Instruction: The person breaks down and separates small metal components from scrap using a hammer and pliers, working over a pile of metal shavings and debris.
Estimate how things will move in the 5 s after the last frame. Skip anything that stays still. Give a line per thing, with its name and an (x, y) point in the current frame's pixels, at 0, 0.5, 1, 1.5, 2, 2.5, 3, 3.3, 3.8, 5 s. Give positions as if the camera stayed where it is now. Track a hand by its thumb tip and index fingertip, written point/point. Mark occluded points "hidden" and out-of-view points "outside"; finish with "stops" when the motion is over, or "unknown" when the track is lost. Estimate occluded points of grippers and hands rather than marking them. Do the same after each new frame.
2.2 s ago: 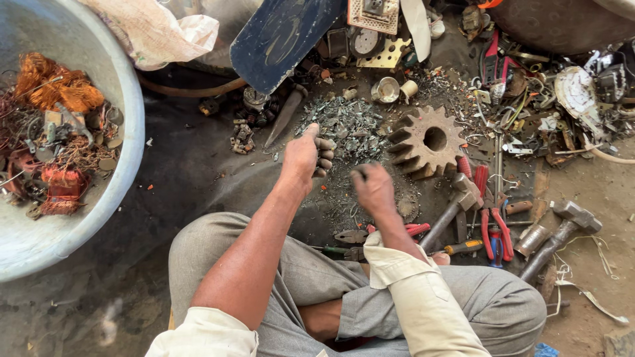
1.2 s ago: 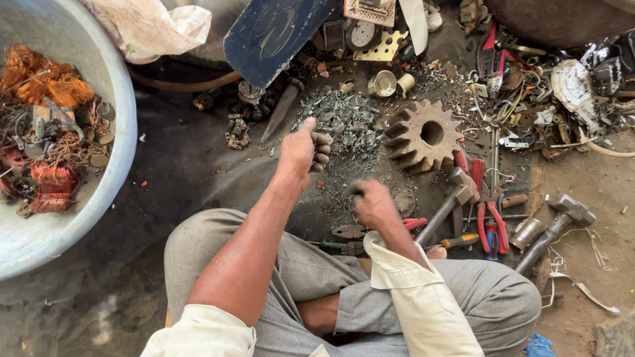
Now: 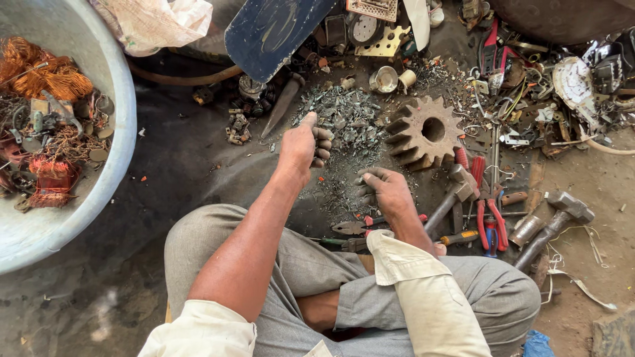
handful of small metal scraps: (315, 142) (317, 143) (322, 146) (320, 145) (321, 146) (299, 130) (296, 128) (301, 131) (312, 138) (310, 140)
left hand: (310, 113)/(328, 137) (312, 114)/(329, 138) (321, 119)/(332, 143) (318, 118)/(330, 142) (319, 119)/(331, 143) (291, 101)/(310, 119) (282, 98)/(304, 115) (286, 100)/(308, 118) (306, 109)/(322, 131) (303, 111)/(320, 134)
right hand: (365, 175)/(359, 174) (366, 178)/(357, 169) (342, 198)/(338, 194) (366, 180)/(365, 177) (362, 184)/(350, 171) (351, 168)/(340, 150) (352, 170)/(349, 164) (349, 170)/(350, 167) (358, 166)/(363, 159) (354, 159)/(352, 153)

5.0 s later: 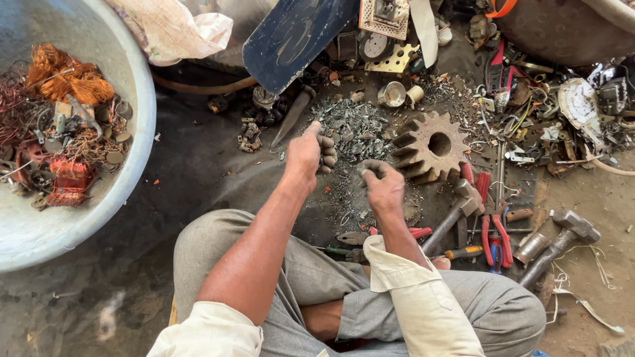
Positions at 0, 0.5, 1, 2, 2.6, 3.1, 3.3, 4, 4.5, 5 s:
small white plastic component with brass pins: hidden (378, 162) (336, 163) (365, 167) (367, 174) (381, 190) (373, 184) (366, 176) (363, 169) (360, 167)
red-handled cutting pliers: (357, 255) (357, 255) (357, 255) (357, 255) (357, 255) (357, 255) (357, 255) (357, 255) (357, 255) (380, 252)
handful of small metal scraps: (320, 151) (323, 155) (308, 145) (316, 151) hidden hidden hidden hidden hidden hidden
left hand: (315, 123)/(330, 145) (318, 125)/(332, 147) (295, 114)/(312, 130) (330, 134)/(326, 133) (80, 122)/(67, 144) (377, 185)/(376, 182) (374, 173)/(372, 172) (360, 167)/(358, 171) (359, 159)/(357, 159) (354, 154)/(353, 154)
right hand: (363, 171)/(361, 165) (361, 158)/(367, 161) (339, 168)/(340, 155) (375, 166)/(374, 155) (375, 181)/(380, 171) (383, 195)/(385, 179) (377, 187)/(376, 183) (388, 203)/(386, 191) (387, 237)/(383, 233) (399, 258)/(400, 250)

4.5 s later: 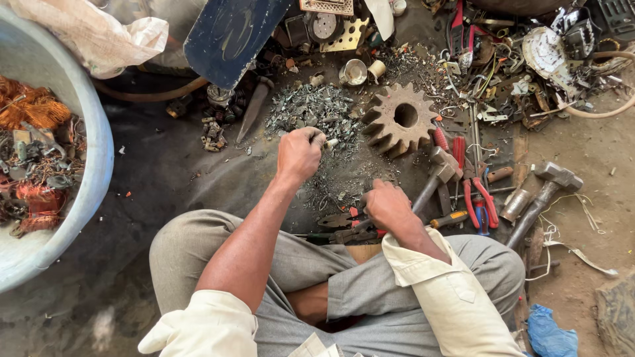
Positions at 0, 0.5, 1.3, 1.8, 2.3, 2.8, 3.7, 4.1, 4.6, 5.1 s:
small white plastic component with brass pins: (329, 144) (327, 142) (324, 127) (333, 132) (330, 127) (320, 126) (332, 127) (329, 128) (333, 129) (335, 127)
red-handled cutting pliers: (359, 234) (372, 225) (334, 185) (341, 186) (346, 180) (372, 158) (351, 172) (351, 170) (353, 169) (355, 165)
left hand: (323, 134)/(323, 135) (319, 129)/(319, 130) (320, 122)/(322, 119) (330, 130)/(333, 125) (327, 130)/(336, 119) (316, 124)/(315, 117) (330, 127)/(331, 118) (332, 133)/(333, 120) (334, 134)/(336, 122) (330, 123)/(337, 121)
right hand: (369, 208)/(365, 205) (381, 226)/(382, 219) (350, 213)/(336, 199) (349, 203)/(344, 189) (347, 182)/(337, 193) (357, 162)/(359, 169) (347, 190)/(346, 177) (350, 188)/(350, 174) (349, 183)/(356, 177) (339, 172)/(346, 188)

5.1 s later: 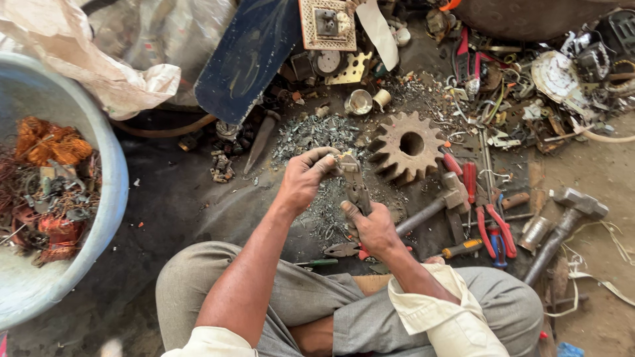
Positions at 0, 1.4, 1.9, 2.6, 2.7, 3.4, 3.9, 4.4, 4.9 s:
small white plastic component with brass pins: (337, 161) (317, 163) (349, 185) (354, 195) (356, 195) (344, 179) (330, 165) (318, 154) (310, 152)
red-handled cutting pliers: (360, 196) (353, 247) (353, 247) (353, 247) (353, 247) (353, 247) (348, 245) (347, 239) (352, 203)
small brass pin: hidden (353, 197) (366, 188) (360, 193) (361, 193) hidden hidden hidden hidden
left hand: (332, 158)/(340, 155) (330, 162)/(332, 167) (346, 177)/(350, 175) (354, 190)/(356, 190) (355, 193)/(359, 188) (340, 173)/(345, 163) (321, 156)/(325, 148) (307, 146)/(309, 136) (306, 147)/(312, 138)
right hand: (343, 205)/(351, 221) (361, 199)/(363, 199) (372, 189)/(363, 182) (359, 194)/(355, 200) (364, 192)/(359, 198) (427, 159)/(419, 160) (359, 247)/(363, 237) (353, 253)/(360, 238) (355, 234)/(351, 225)

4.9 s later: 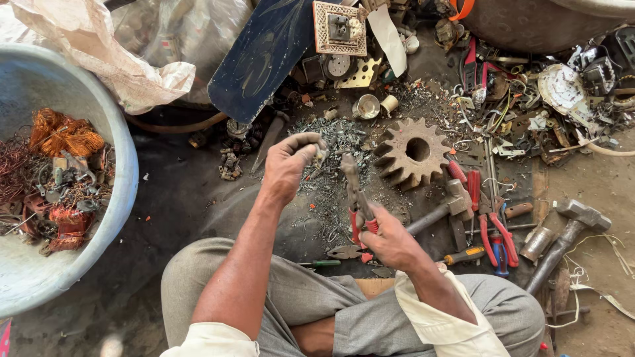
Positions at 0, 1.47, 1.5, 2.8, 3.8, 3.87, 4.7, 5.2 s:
small white plastic component with brass pins: (317, 152) (326, 165) (326, 165) (329, 164) (359, 196) (361, 195) (326, 158) (325, 158)
red-handled cutting pliers: (357, 203) (342, 207) (342, 207) (350, 253) (343, 240) stops
small brass pin: hidden hidden hidden hidden (363, 194) (364, 193) (325, 225) hidden
left hand: (314, 147)/(319, 138) (328, 145)/(337, 159) (327, 144)/(337, 159) (322, 148)/(336, 155) (360, 186)/(362, 191) (360, 187)/(363, 191) (317, 153)/(325, 152) (319, 156)/(325, 151)
right hand: (359, 235)/(356, 225) (332, 221)/(344, 224) (333, 220)/(345, 221) (339, 234)/(341, 222) (370, 189)/(367, 192) (371, 188)/(368, 192) (335, 217)/(334, 221) (445, 169)/(439, 171)

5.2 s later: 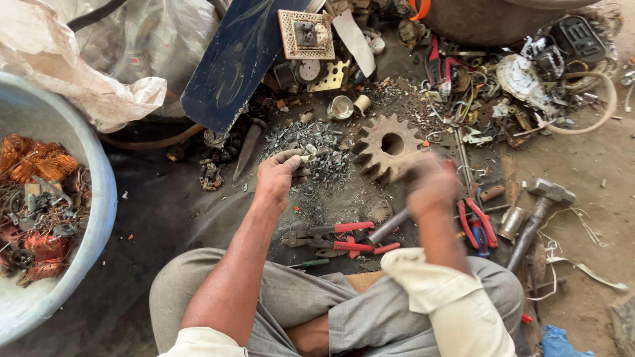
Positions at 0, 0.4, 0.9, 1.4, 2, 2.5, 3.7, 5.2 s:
small white plastic component with brass pins: (304, 159) (318, 163) (330, 171) (370, 154) (370, 155) (370, 157) (379, 148) hidden
small hammer with steel handle: (407, 214) (416, 206) (468, 204) (449, 141) (437, 134) (429, 134) (431, 138) (484, 150)
left hand: (298, 157)/(303, 151) (313, 162)/(320, 160) (326, 169)/(331, 165) (367, 152)/(369, 150) (363, 151)/(365, 152) (366, 153)/(368, 154) (373, 152)/(371, 146) (393, 126)/(392, 131)
right hand: (418, 158)/(413, 161) (402, 203)/(421, 202) (455, 190)/(451, 199) (417, 172)/(434, 153) (412, 173)/(423, 148) (411, 169)/(421, 150) (411, 175)/(426, 153) (441, 164)/(439, 155)

